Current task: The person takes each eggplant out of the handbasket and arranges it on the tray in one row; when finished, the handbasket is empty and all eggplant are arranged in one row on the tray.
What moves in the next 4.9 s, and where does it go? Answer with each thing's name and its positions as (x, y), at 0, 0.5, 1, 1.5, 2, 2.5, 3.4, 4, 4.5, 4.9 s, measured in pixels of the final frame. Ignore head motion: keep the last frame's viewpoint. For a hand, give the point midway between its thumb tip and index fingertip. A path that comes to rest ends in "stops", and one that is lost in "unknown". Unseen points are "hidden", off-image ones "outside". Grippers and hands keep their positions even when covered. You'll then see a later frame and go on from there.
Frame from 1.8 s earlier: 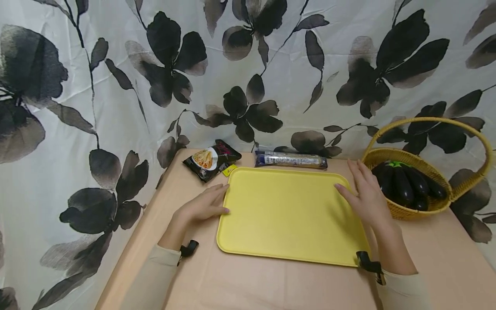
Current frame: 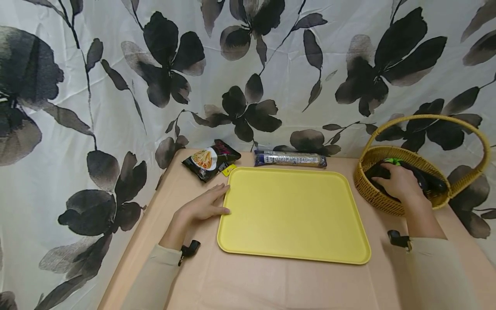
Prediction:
dark purple eggplant with green stem: (381, 174) (381, 172) (381, 172) (388, 172) (378, 172) (337, 175) (285, 188) (266, 194) (256, 200) (249, 202)
right hand: (379, 171) (379, 170) (377, 168) (390, 162) (379, 165) (338, 168) (282, 184) (260, 191) (248, 197) (241, 198)

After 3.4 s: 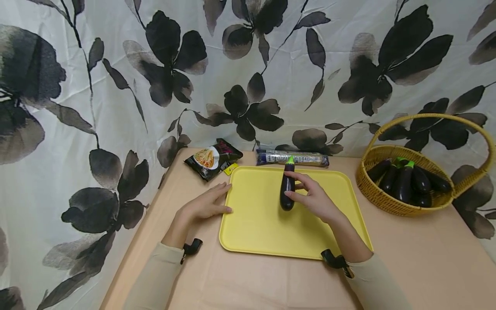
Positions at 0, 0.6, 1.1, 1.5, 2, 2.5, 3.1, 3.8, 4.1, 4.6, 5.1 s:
dark purple eggplant with green stem: (288, 186) (268, 192) (258, 198) (251, 201) stops
right hand: (284, 183) (262, 190) (250, 195) (243, 197) (242, 196) (243, 194) (280, 182) (332, 168) (356, 162) (384, 167) (396, 172)

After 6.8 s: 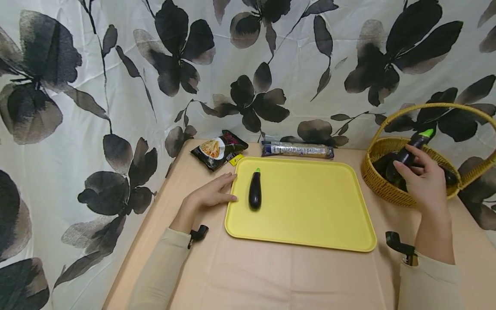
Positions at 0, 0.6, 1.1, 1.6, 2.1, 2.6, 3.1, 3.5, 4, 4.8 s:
dark purple eggplant with green stem: (407, 155) (337, 160) (303, 169) (288, 180) (279, 186) (272, 189) stops
right hand: (402, 153) (336, 158) (300, 166) (283, 175) (273, 183) (265, 187) stops

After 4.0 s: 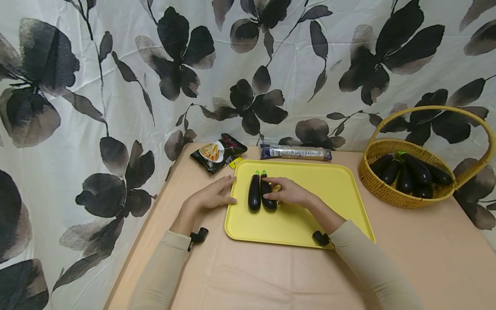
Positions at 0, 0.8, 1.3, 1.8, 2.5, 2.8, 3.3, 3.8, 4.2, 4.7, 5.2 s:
dark purple eggplant with green stem: (416, 169) (416, 169) (416, 169) (416, 169) (416, 169) (416, 169) (416, 169) (413, 164) (414, 166) (413, 166) (409, 159)
right hand: (261, 188) (263, 188) (280, 174) (325, 158) (367, 156) (385, 157) (410, 156) (410, 161) (411, 166) (409, 167) (404, 157)

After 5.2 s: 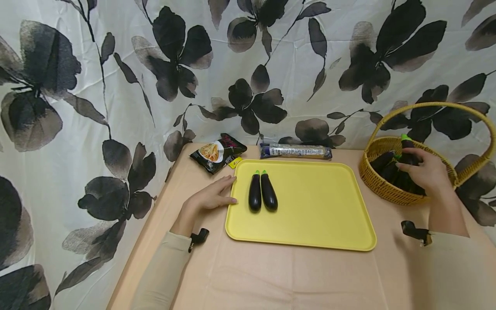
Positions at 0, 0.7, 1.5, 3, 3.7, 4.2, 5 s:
dark purple eggplant with green stem: (410, 157) (376, 162) (314, 169) (287, 187) (284, 192) stops
right hand: (404, 154) (368, 161) (307, 168) (280, 189) (279, 198) stops

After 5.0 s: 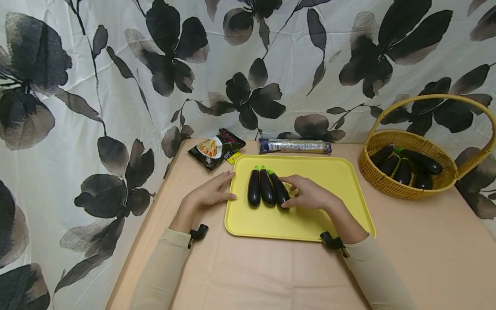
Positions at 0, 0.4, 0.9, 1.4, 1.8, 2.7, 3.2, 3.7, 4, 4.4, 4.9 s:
dark purple eggplant with green stem: (423, 162) (423, 162) (423, 162) (423, 162) (420, 161) (415, 159) (414, 158) (413, 156) (411, 153) (407, 154) (377, 154)
right hand: (279, 192) (296, 168) (340, 152) (369, 151) (396, 151) (415, 156) (412, 155) (417, 154) (414, 148) (402, 149) (372, 153)

